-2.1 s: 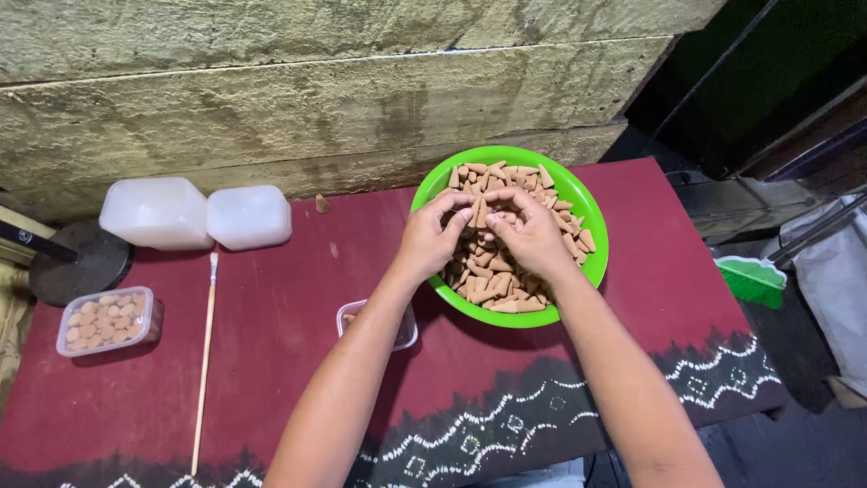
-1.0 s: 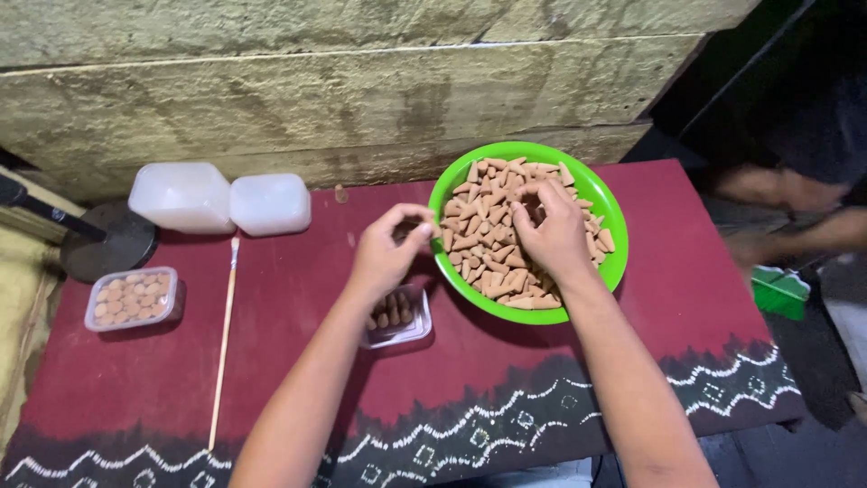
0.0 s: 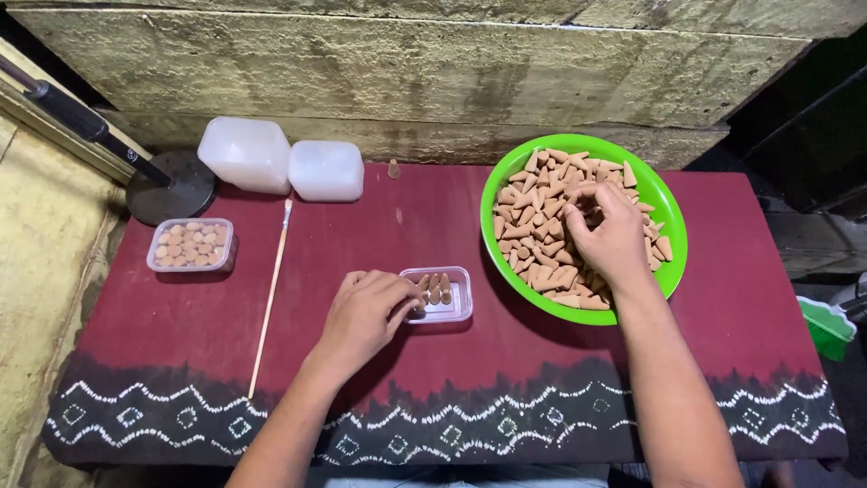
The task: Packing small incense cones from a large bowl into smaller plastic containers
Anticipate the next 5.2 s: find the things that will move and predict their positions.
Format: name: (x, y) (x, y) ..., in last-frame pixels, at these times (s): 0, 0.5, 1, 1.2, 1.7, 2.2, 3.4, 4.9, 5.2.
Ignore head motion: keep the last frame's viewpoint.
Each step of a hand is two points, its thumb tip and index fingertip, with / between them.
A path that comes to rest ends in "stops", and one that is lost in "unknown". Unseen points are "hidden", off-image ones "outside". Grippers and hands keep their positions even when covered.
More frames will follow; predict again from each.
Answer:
left hand: (414, 303)/(416, 301) (410, 309)/(406, 309) (408, 310)/(406, 307) (402, 304)/(398, 301) (407, 304)/(405, 297) (412, 300)/(407, 299) (409, 308)/(415, 295) (540, 185)/(542, 169) (533, 182)/(535, 168)
right hand: (567, 205)/(569, 199) (566, 205)/(569, 201) (567, 206)/(570, 201) (566, 206)/(569, 201) (567, 206)/(569, 203) (568, 206)/(571, 202) (568, 207)/(569, 203) (662, 219)/(666, 195) (564, 255)/(590, 209)

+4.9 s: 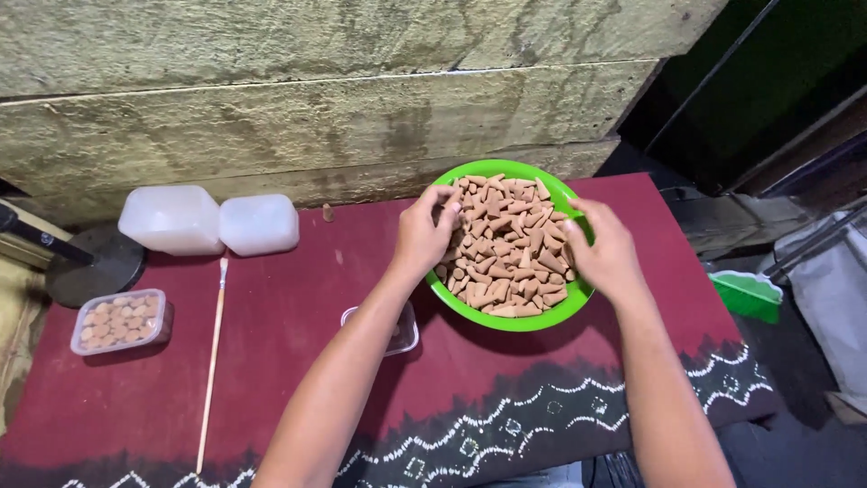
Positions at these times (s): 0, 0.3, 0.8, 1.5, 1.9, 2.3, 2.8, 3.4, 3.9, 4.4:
tan incense cone: hidden hidden hidden hidden hidden hidden hidden hidden (458, 197) (476, 204)
tan incense cone: hidden hidden hidden hidden hidden hidden hidden hidden (521, 217) (505, 206)
right hand: (570, 223)/(570, 202) (495, 269)/(510, 223) (461, 265)/(453, 241) (529, 268)/(532, 250) (537, 227)/(522, 212) (475, 223)/(472, 209) (533, 257)/(522, 236) (534, 246)/(528, 229) (529, 217)/(528, 208) (505, 210)/(510, 190)

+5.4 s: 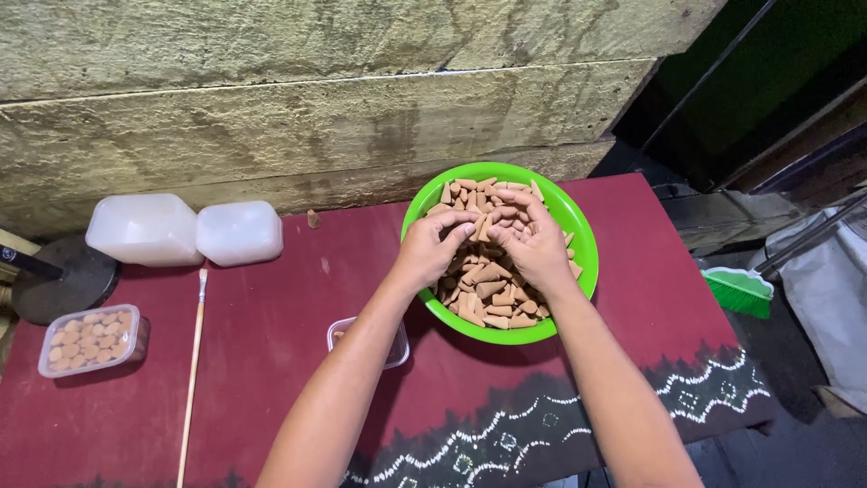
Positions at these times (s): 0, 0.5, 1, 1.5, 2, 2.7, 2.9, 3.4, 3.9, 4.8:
tan incense cone: (477, 226) (445, 200) (449, 198) (451, 202) (469, 219) stops
tan incense cone: hidden hidden hidden (493, 204) (478, 221) stops
left hand: (470, 223)/(482, 215) (439, 204)/(447, 188) (442, 203)/(447, 188) (447, 207)/(453, 191) (464, 218)/(471, 206) (465, 219)/(476, 208) (466, 220)/(477, 209) stops
right hand: (487, 227)/(502, 185) (543, 205)/(530, 191) (506, 210)/(516, 197) (498, 208)/(500, 201) (483, 224)/(480, 200) stops

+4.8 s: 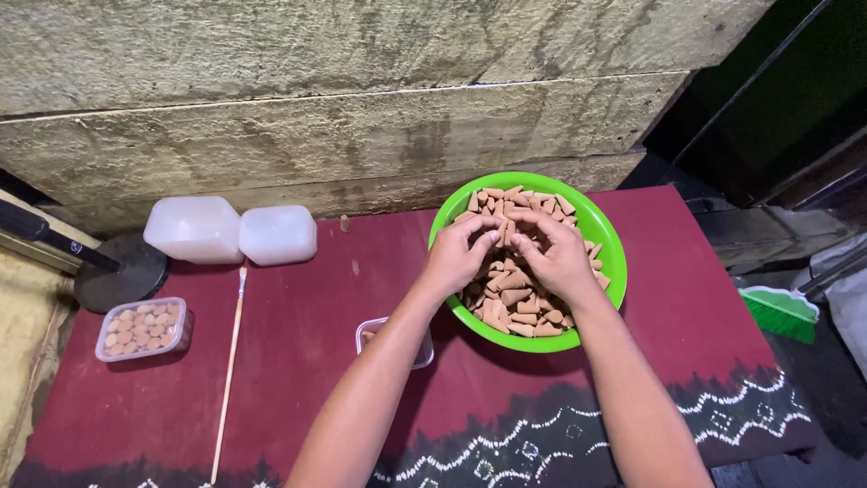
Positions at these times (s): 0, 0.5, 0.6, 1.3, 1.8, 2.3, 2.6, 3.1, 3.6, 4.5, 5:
tan incense cone: (501, 232) (502, 233) (501, 234) (500, 234) (499, 234) (355, 257) (353, 319) (379, 361) stops
left hand: (496, 233)/(505, 224) (496, 233)/(505, 225) (496, 233)/(505, 225) (495, 233)/(506, 225) (496, 236)/(501, 220) (352, 254)/(353, 240) (348, 319)/(352, 306) (379, 364)/(382, 358) (383, 370)/(386, 366) (382, 368)/(384, 370) (383, 371)/(390, 357)
right hand: (514, 232)/(510, 212) (516, 233)/(508, 213) (515, 234)/(509, 213) (515, 238)/(512, 209) (524, 226)/(523, 205) (534, 220)/(532, 201) (532, 223)/(531, 202) (533, 223)/(534, 202) (533, 226)/(532, 205) stops

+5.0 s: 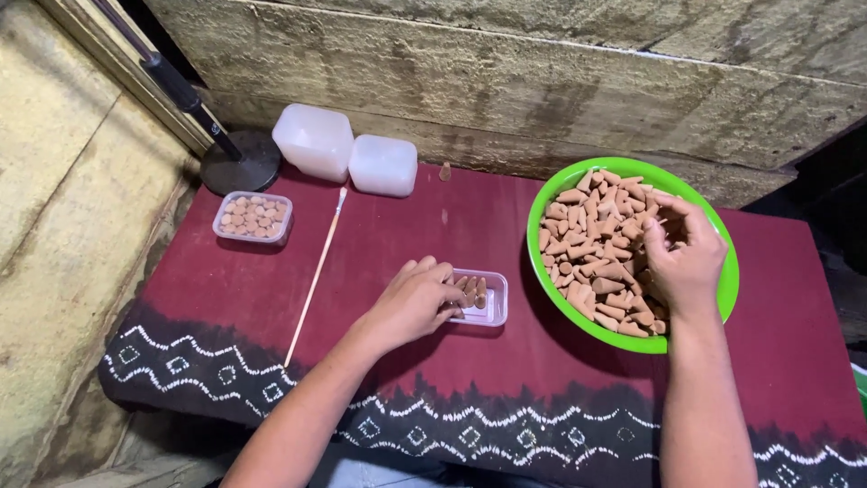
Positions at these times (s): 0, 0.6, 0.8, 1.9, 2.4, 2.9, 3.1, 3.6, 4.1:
left hand: (456, 316)/(465, 306) (453, 313)/(461, 302) (457, 318)/(469, 307) (474, 293)/(460, 295) (593, 233)/(617, 201) (591, 189)/(600, 176) (582, 190)/(588, 181) stops
right hand: (653, 219)/(657, 199) (653, 220)/(657, 202) (651, 220)/(657, 201) (654, 221)/(657, 202) (655, 210)/(663, 205) (678, 235)/(676, 215) (611, 251)/(621, 221) (571, 250)/(575, 221) (673, 238)/(668, 217)

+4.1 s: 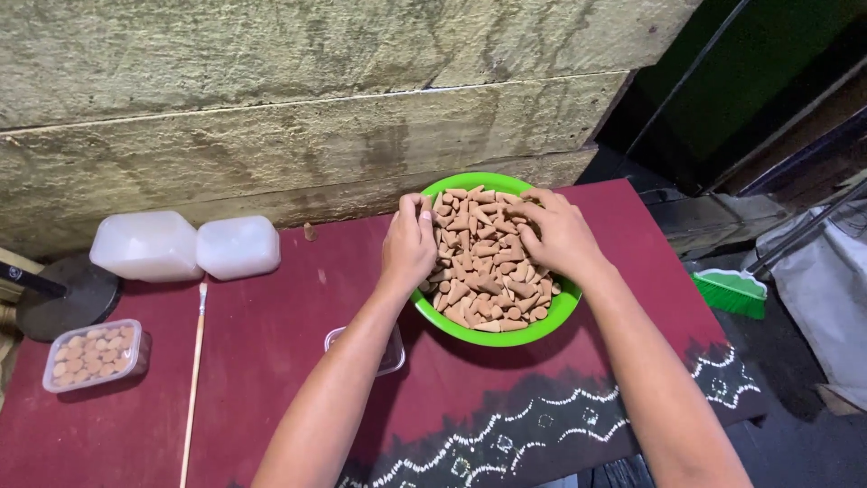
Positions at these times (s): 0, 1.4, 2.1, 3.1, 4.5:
tan incense cone: hidden (450, 201) (461, 212) (462, 214) (392, 188)
tan incense cone: hidden (492, 190) (474, 213) (471, 217) hidden
left hand: (424, 216)/(426, 208) (446, 203)/(448, 194) (452, 212)/(461, 199) (456, 215)/(465, 205) (392, 198)/(394, 188)
right hand: (521, 231)/(512, 214) (496, 186)/(495, 169) (487, 204)/(484, 187) (480, 208)/(477, 190) (437, 309)/(415, 283)

